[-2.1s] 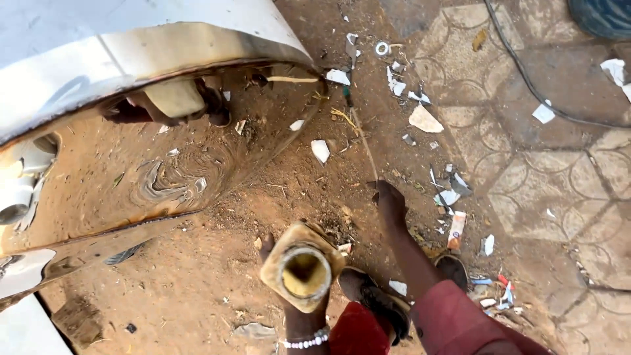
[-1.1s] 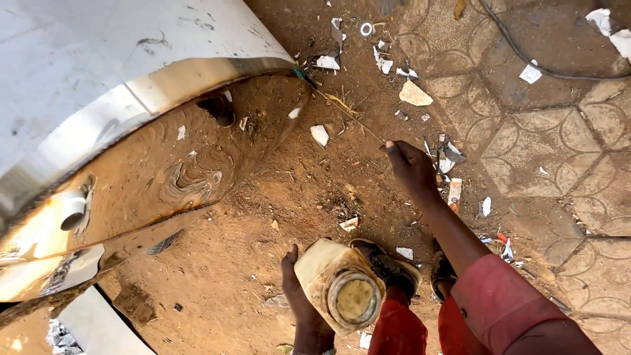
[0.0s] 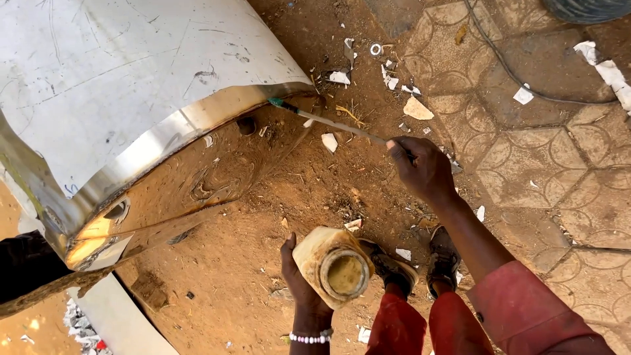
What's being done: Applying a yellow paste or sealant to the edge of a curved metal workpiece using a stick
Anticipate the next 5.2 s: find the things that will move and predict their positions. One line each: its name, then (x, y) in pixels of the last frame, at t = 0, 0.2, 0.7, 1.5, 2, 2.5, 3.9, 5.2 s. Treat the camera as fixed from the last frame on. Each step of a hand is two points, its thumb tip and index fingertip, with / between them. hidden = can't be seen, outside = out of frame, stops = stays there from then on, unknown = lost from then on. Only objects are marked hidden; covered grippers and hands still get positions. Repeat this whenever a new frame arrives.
stained white plastic bottle: (332, 266) (321, 245) (328, 211) (362, 183) (313, 176) (332, 192) (325, 186) (318, 188)
metal applicator stick with green tip: (340, 126) (376, 146) (450, 202) (429, 183) (430, 132) (359, 118) (306, 135) (369, 113)
left hand: (292, 235)/(327, 228) (286, 223)/(319, 218) (288, 196)/(313, 192) (311, 161)/(334, 157) (275, 171)/(292, 169) (292, 193)/(311, 187) (284, 185)/(306, 181) (288, 183)/(306, 175)
right hand: (392, 147)/(390, 147) (436, 160)/(430, 159) (534, 195)/(533, 186) (460, 188)/(466, 184) (497, 142)/(496, 140) (424, 124)/(427, 123) (365, 135)/(367, 131) (417, 123)/(417, 129)

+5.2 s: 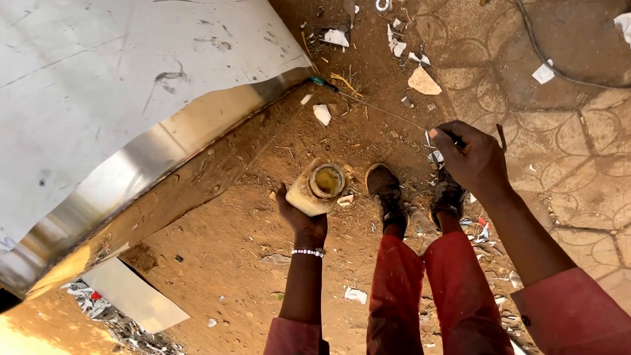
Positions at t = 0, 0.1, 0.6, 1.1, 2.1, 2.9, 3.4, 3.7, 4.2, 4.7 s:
stained white plastic bottle: (315, 187) (316, 187) (322, 183) (323, 189) (325, 219) (315, 229) (308, 236) (307, 237) (293, 251) (288, 245)
metal applicator stick with green tip: (380, 109) (382, 110) (373, 111) (371, 110) (353, 122) (336, 134) (324, 144) (320, 150) (304, 165) (295, 169)
left hand: (282, 183)/(302, 172) (283, 181)/(303, 171) (293, 176)/(312, 167) (293, 180)/(313, 170) (297, 208)/(318, 196) (293, 214)/(313, 207) (291, 223)/(296, 216) (291, 225)/(302, 214) (275, 244)/(290, 232) (275, 236)/(287, 227)
right hand: (437, 129)/(434, 132) (436, 129)/(432, 133) (414, 138)/(411, 146) (408, 136)/(405, 143) (379, 149)/(375, 156) (357, 157)/(356, 164) (341, 163)/(340, 168) (333, 166)/(333, 171) (314, 176)/(314, 181) (305, 179)/(305, 184)

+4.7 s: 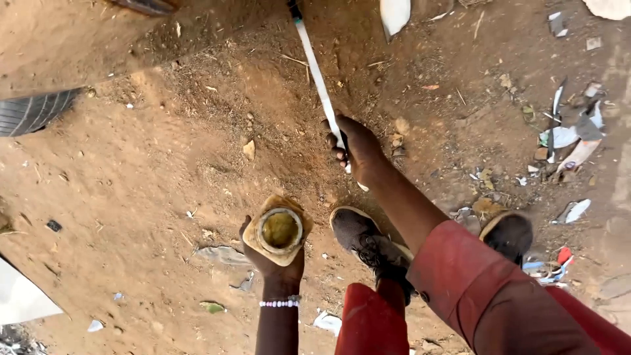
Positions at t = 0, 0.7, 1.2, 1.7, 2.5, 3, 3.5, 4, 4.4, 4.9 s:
stained white plastic bottle: (278, 230) (270, 171) (253, 165) (247, 175) (241, 183) (232, 193) (225, 210) (214, 212) (236, 196) (253, 179)
metal applicator stick with green tip: (321, 89) (314, 88) (312, 96) (301, 105) (269, 118) (255, 123) (228, 133) (264, 153) (272, 176) (299, 168)
left hand: (255, 205)/(284, 193) (243, 164)/(268, 148) (214, 164)/(246, 140) (215, 172)/(239, 154) (214, 187)/(236, 167) (201, 196)/(223, 177) (205, 220)/(221, 206) (188, 229)/(202, 211) (194, 210)/(208, 201) (206, 189)/(217, 178)
right hand: (338, 112)/(328, 125) (328, 122)/(317, 132) (326, 124)/(314, 132) (317, 133)/(307, 141) (290, 144)/(283, 154) (277, 146)/(271, 156) (270, 159)/(267, 171) (313, 144)/(313, 136) (302, 164)/(305, 152) (321, 165)/(325, 158)

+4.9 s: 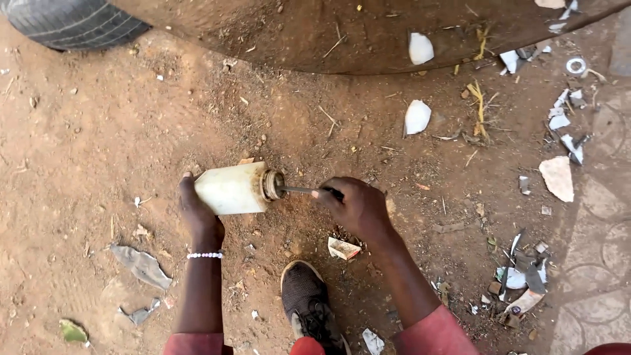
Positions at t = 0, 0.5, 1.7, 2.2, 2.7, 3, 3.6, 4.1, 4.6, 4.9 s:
stained white plastic bottle: (238, 188) (251, 168) (265, 170) (263, 171) (265, 172) (261, 171) (262, 174) (261, 174) (257, 177) (256, 178)
metal applicator stick with green tip: (296, 189) (398, 148) (438, 121) (423, 123) (423, 120) (415, 121) (397, 117) (392, 118) (381, 122) (378, 124)
left hand: (190, 170)/(203, 170) (215, 155)/(232, 161) (235, 157)/(253, 161) (234, 159)/(254, 160) (237, 159)/(256, 160) (234, 160)/(254, 161) (236, 163)/(256, 164) (234, 164)/(255, 164) (231, 167)/(251, 167) (229, 168)/(251, 169)
right hand: (319, 194)/(322, 193) (416, 202)/(409, 195) (405, 162)/(395, 157) (394, 154)/(384, 152) (396, 144)/(387, 142) (389, 146)/(380, 145) (374, 141)/(365, 143) (372, 136)/(364, 140) (360, 140)/(352, 143) (359, 140)/(352, 143)

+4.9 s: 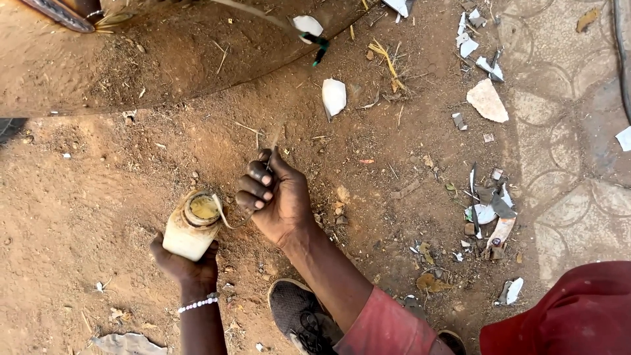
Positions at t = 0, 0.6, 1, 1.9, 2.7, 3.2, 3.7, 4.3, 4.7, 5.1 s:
metal applicator stick with green tip: (282, 128) (287, 137) (288, 142) (274, 152) (283, 150) (302, 134) (297, 139) (268, 151) (271, 149) (261, 155)
right hand: (271, 151)/(262, 158) (277, 166)/(267, 165) (270, 183)/(276, 158) (258, 197)/(257, 174) (269, 190)/(271, 163) (282, 173)/(283, 146) (280, 181)/(280, 152) (251, 188)/(255, 162) (254, 182)/(247, 172) (251, 190)/(246, 173)

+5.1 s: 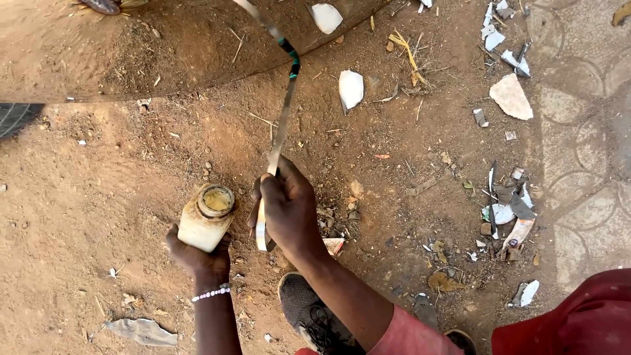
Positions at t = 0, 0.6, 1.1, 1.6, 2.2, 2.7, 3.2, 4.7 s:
stained white plastic bottle: (207, 218) (208, 218) (206, 220) (202, 230) (196, 237) (151, 247) (159, 257) (188, 226)
metal applicator stick with green tip: (277, 145) (275, 145) (260, 153) (247, 163) (243, 167) (235, 199) (238, 251) (302, 119)
left hand: (173, 218)/(195, 211) (174, 219)/(196, 208) (171, 224)/(193, 210) (166, 235)/(189, 224) (164, 240)/(188, 231) (110, 262)/(129, 238) (109, 262)/(137, 238) (142, 238)/(163, 224)
right hand: (266, 181)/(261, 163) (266, 178)/(264, 154) (253, 183)/(253, 161) (242, 191)/(241, 169) (243, 191)/(236, 176) (307, 213)/(298, 209) (287, 258)/(279, 237) (354, 138)/(338, 123)

